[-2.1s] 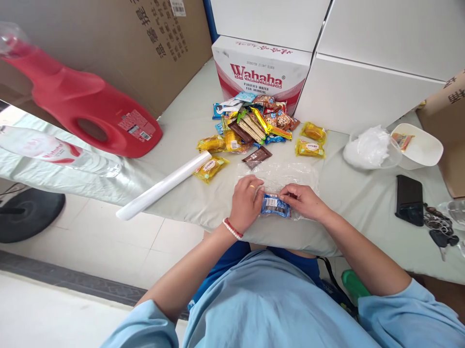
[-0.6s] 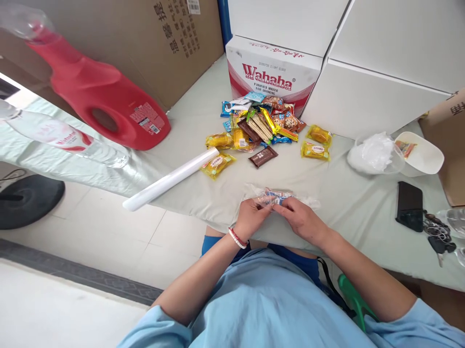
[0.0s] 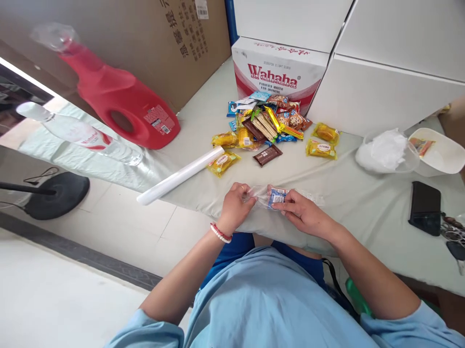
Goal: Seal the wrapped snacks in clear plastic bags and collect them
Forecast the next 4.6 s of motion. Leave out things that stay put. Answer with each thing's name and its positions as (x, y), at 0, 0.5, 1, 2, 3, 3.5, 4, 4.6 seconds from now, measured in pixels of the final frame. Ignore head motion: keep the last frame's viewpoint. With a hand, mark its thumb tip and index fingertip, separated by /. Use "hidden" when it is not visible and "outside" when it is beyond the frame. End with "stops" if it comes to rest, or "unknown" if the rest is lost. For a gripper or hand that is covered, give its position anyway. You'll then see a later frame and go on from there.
blue snack packet: (277, 198) (282, 194) (283, 193) (285, 191) (385, 168) (425, 158) hidden hidden
clear plastic bag: (280, 197) (290, 194) (289, 193) (284, 191) (389, 166) (428, 156) hidden hidden
clear plastic bag: hidden hidden hidden hidden hidden hidden (391, 151) (415, 152)
left hand: (257, 199)/(254, 198) (287, 205)/(290, 208) (282, 209)/(289, 198) (284, 197)/(285, 191) (261, 201)/(264, 200) (260, 202)/(264, 200) (259, 203)/(264, 202) (257, 206)/(264, 204)
right hand: (281, 213)/(271, 210) (295, 224)/(284, 218) (308, 194)/(309, 191) (294, 190)/(291, 187) unknown

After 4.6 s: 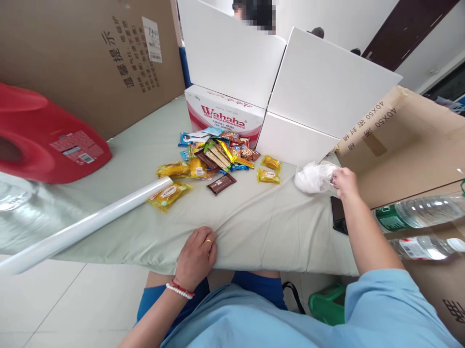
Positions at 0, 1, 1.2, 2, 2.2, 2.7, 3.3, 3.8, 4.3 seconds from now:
clear plastic bag: (325, 175) (241, 222) (238, 222) (266, 212) (247, 215) (241, 220) (258, 221) (245, 232) (241, 225)
clear plastic bag: hidden (224, 225) (217, 226) (219, 272) (227, 258) (217, 257) (226, 266) (197, 258) (189, 254)
left hand: (211, 238)/(218, 234) (215, 224)/(216, 224) (209, 226)/(209, 225) (238, 224)/(241, 240) (246, 219)/(244, 224) (234, 223)/(231, 228) (249, 234)/(242, 232) (215, 219)/(206, 224) (209, 219)/(197, 223)
right hand: (329, 167)/(330, 170) (255, 216)/(258, 216) (254, 215)/(257, 215) (274, 219)/(274, 217) (257, 240)/(246, 241) (261, 213)/(260, 214) (266, 216)/(269, 224) (277, 214)/(282, 221) (272, 210)/(272, 214)

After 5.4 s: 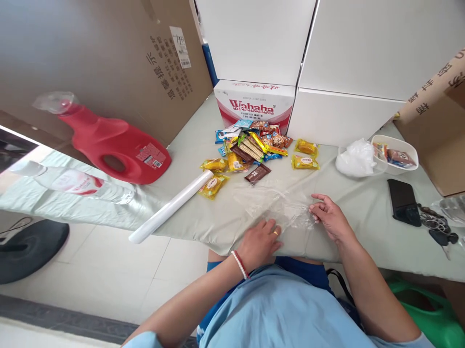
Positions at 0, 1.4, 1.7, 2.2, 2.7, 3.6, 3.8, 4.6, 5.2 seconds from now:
green-edged biscuit packet: (251, 147) (251, 147) (245, 147) (267, 197) (266, 208) (277, 205) (267, 212) (271, 211) (275, 211)
clear plastic bag: (283, 213) (277, 219) (276, 215) (276, 221) (274, 222) (268, 221) (265, 220) (268, 209) (269, 202)
left hand: (281, 243)/(279, 235) (249, 219)/(249, 205) (248, 219)/(248, 206) (248, 217)/(249, 206) (247, 217)/(249, 204) (245, 221)/(242, 206) (241, 225)/(237, 208) (232, 212)/(231, 216) (263, 215)/(265, 210)
right hand: (308, 204)/(311, 196) (276, 195)/(269, 191) (253, 159)/(252, 145) (277, 199)/(270, 188) (275, 221)/(269, 205) (283, 214)/(277, 198) (276, 220)/(268, 203) (307, 214)/(308, 218) (272, 186)/(271, 172)

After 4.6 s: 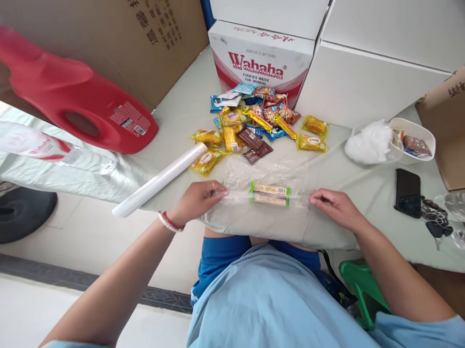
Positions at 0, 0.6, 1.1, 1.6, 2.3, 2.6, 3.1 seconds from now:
clear plastic bag: (267, 191) (269, 184) (269, 194) (264, 197) (276, 193) (282, 197) (274, 194)
left hand: (228, 193)/(227, 196) (262, 198)/(264, 192) (263, 199)/(266, 200) (240, 176)/(231, 168) (273, 203)/(276, 197) (268, 216)/(276, 196) (270, 216)/(278, 197)
right hand: (310, 200)/(310, 204) (274, 168)/(273, 152) (281, 196)/(267, 198) (275, 207)/(259, 204) (284, 213)/(274, 206) (316, 199)/(310, 198) (296, 193)/(296, 195)

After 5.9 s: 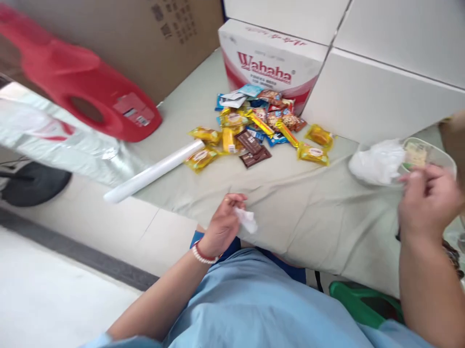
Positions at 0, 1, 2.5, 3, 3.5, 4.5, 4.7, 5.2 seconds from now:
clear plastic bag: (246, 219) (249, 222) (258, 207) (274, 221) (289, 212) (274, 198) (280, 198) (274, 214)
left hand: (244, 219)/(240, 202) (251, 232)/(250, 233) (229, 202)/(232, 201) (268, 221)/(264, 219) (285, 227)/(287, 208) (270, 206)/(265, 209) (265, 204)/(265, 209) (243, 202)/(244, 206)
right hand: (413, 170)/(394, 162) (267, 219)/(269, 212) (287, 222)/(287, 219) (293, 221)/(293, 220) (302, 216)/(303, 213) (292, 206)/(293, 197) (279, 211)/(283, 211) (296, 203)/(304, 207)

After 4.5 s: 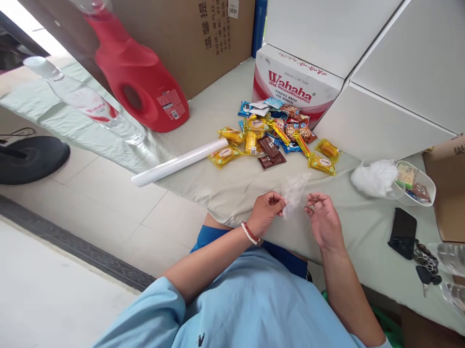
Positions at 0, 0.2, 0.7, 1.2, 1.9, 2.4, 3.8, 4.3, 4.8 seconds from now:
clear plastic bag: (294, 194) (300, 194) (293, 208) (284, 210) (287, 203) (290, 206) (280, 208) stops
left hand: (293, 199)/(283, 204) (288, 197)/(283, 204) (271, 193)/(266, 199) (254, 181)/(252, 181) (248, 212)/(258, 215) (267, 208)/(267, 198) (254, 209)/(259, 185) (255, 206)/(259, 186) (256, 210)/(261, 190)
right hand: (313, 200)/(310, 195) (299, 206)/(299, 207) (312, 200)/(317, 206) (318, 200)/(318, 204) (319, 190)/(321, 195) (289, 246)/(288, 224) (315, 197)/(316, 189) (305, 166)/(300, 164) (275, 158)/(273, 146)

